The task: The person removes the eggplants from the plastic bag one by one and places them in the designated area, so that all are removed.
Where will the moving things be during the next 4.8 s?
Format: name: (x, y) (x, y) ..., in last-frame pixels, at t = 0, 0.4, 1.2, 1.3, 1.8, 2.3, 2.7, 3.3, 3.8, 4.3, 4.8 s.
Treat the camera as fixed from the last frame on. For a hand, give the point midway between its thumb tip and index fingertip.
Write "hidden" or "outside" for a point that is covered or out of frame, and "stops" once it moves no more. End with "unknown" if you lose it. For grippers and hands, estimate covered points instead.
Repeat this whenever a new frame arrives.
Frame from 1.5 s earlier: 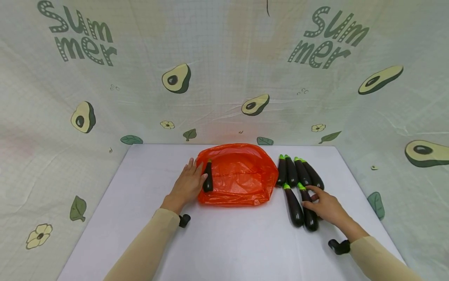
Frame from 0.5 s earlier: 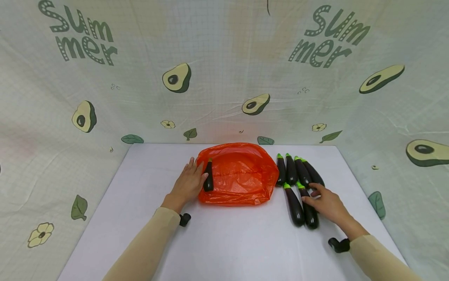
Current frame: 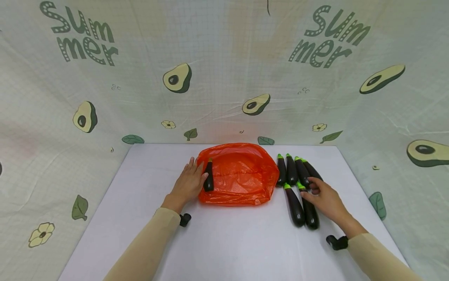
right hand: (308, 188) (300, 177) (263, 163) (261, 162) (253, 160) (245, 161) (236, 162) (225, 165) (217, 167) (211, 165) (208, 166)

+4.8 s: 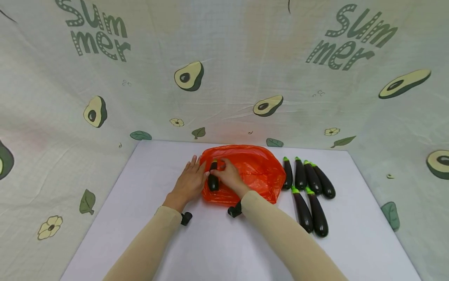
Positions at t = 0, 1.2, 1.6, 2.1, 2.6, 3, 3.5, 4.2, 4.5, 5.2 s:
dark purple eggplant with green stem: (214, 176) (221, 172) (227, 172) (234, 172) (240, 170) (245, 168) (254, 169) (276, 173) (287, 176) (325, 190)
right hand: (216, 166) (223, 166) (229, 163) (235, 163) (241, 160) (246, 159) (255, 159) (278, 163) (289, 166) (326, 180)

